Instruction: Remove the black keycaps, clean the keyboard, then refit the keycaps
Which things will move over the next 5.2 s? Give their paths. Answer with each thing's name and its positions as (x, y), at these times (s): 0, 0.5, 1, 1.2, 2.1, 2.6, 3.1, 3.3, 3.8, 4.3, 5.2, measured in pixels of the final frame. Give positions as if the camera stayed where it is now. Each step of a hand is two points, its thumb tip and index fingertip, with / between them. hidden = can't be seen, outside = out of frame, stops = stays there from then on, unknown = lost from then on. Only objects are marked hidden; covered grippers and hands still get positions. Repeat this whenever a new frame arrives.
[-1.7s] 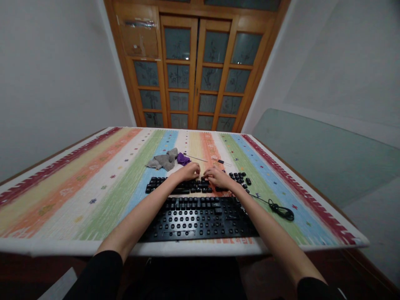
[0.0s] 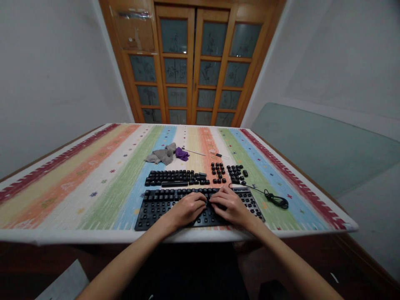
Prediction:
wide black keycap: (202, 175) (202, 175) (202, 175) (202, 175) (202, 175) (202, 175) (202, 175) (203, 175) (203, 174) (211, 179) (215, 201)
left hand: (206, 207)/(208, 209) (206, 205)/(208, 206) (206, 204)/(207, 205) (206, 204)/(206, 207) (207, 209)/(206, 207) (205, 207)/(206, 204) (184, 196)/(188, 193) (178, 197)/(182, 196) (185, 197)/(188, 196) (191, 201)/(197, 196) (211, 210)/(213, 209)
right hand: (213, 204)/(207, 205) (213, 204)/(207, 204) (212, 204)/(207, 204) (212, 204)/(208, 203) (209, 204)/(208, 206) (215, 192)/(210, 190) unknown

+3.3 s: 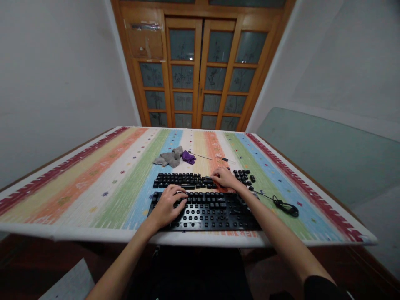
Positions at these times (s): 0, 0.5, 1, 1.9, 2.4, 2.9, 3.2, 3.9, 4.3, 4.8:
wide black keycap: (210, 178) (210, 178) (218, 183) (223, 205) (223, 204) (222, 204) (222, 202) (222, 200) (222, 200) hidden
medium-wide black keycap: hidden hidden hidden (161, 175) (161, 175) (161, 175) (161, 175) (159, 174) (159, 174) (151, 184)
left hand: (186, 200)/(189, 199) (192, 200)/(196, 199) (199, 204)/(204, 199) (219, 214)/(221, 213) (218, 213)/(221, 213) (219, 213)/(222, 214) (220, 215)/(220, 216) (168, 172)/(170, 171) (163, 174)/(161, 176) (154, 184)/(156, 183)
right hand: (211, 177)/(211, 180) (210, 177)/(212, 180) (222, 184)/(221, 185) (228, 211)/(224, 210) (228, 211)/(223, 208) (229, 213)/(222, 209) (226, 215)/(222, 210) (230, 215)/(224, 208) (227, 212)/(221, 206) (207, 195)/(202, 194)

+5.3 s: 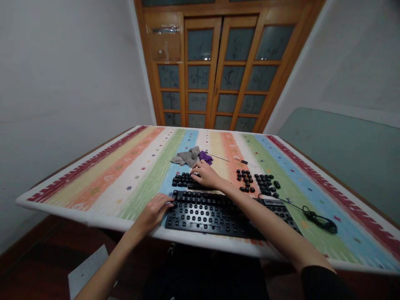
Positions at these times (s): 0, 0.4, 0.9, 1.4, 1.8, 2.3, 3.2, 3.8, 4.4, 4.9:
small black keycap: (179, 173) (183, 174) (183, 173) (179, 173) (179, 202) stops
right hand: (191, 176)/(190, 176) (184, 175)/(183, 175) (185, 173)/(183, 174) (181, 176)/(178, 173) (183, 206)/(179, 205) stops

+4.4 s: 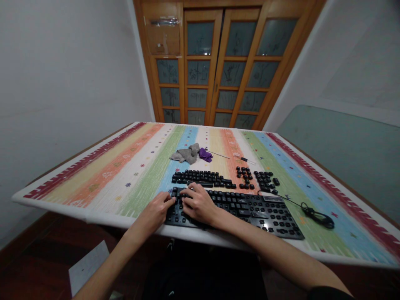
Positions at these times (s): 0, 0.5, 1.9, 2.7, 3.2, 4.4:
left hand: (168, 204)/(177, 202) (171, 201)/(175, 202) (168, 205)/(178, 202) (167, 195)/(173, 191) (177, 170)/(180, 169) (185, 173)/(187, 173)
right hand: (181, 204)/(182, 205) (181, 202)/(180, 204) (179, 204)/(178, 204) (178, 208)/(180, 204) (191, 178)/(189, 177) (189, 169)/(190, 170)

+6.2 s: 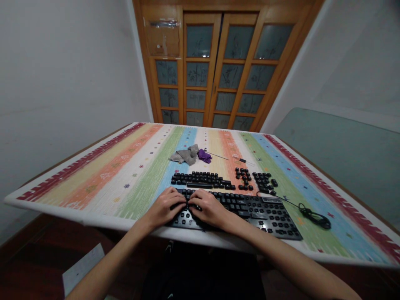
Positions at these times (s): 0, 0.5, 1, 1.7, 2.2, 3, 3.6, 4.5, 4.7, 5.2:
small black keycap: hidden hidden hidden hidden (194, 174) (195, 173) (196, 172) (194, 169) (194, 167) (203, 197)
left hand: (186, 204)/(188, 205) (185, 205)/(186, 207) (185, 205)/(184, 209) (184, 211)/(183, 208) (185, 177)/(187, 176) (193, 172)/(198, 175) (194, 173)/(197, 174) (192, 170)/(193, 170) (192, 169)/(193, 169) (202, 200)/(205, 200)
right hand: (190, 207)/(187, 207) (189, 206)/(190, 208) (186, 211)/(188, 207) (190, 211)/(188, 205) (203, 179)/(199, 177) (204, 172)/(199, 173) (204, 171)/(200, 172) stops

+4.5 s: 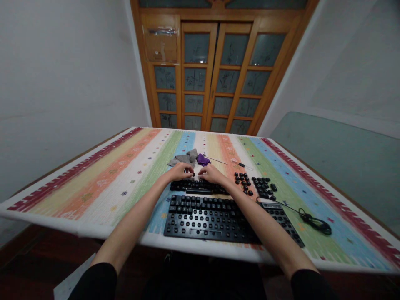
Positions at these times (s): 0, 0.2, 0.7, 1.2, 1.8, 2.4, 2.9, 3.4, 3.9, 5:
small black keycap: (193, 174) (193, 173) (203, 204) (201, 209) (197, 210) (196, 209) (195, 210) (195, 209) (194, 210) hidden
small black keycap: (199, 175) (200, 174) (199, 175) (201, 182) (200, 210) (199, 209) (199, 209) (199, 208) (199, 210) hidden
left hand: (192, 175)/(193, 175) (191, 175)/(192, 175) (202, 208)/(205, 208) (200, 212)/(204, 213) (198, 214)/(199, 215) (197, 213)/(198, 216) (195, 217)/(195, 218) (193, 211)/(196, 211) (195, 213)/(198, 212) (201, 216)/(201, 216)
right hand: (201, 176)/(198, 177) (201, 175)/(198, 175) (201, 176)/(198, 176) (203, 184)/(201, 185) (202, 214)/(201, 216) (201, 214)/(199, 216) (200, 213)/(198, 217) (202, 213)/(198, 215) (203, 215)/(198, 218) (206, 215)/(199, 216)

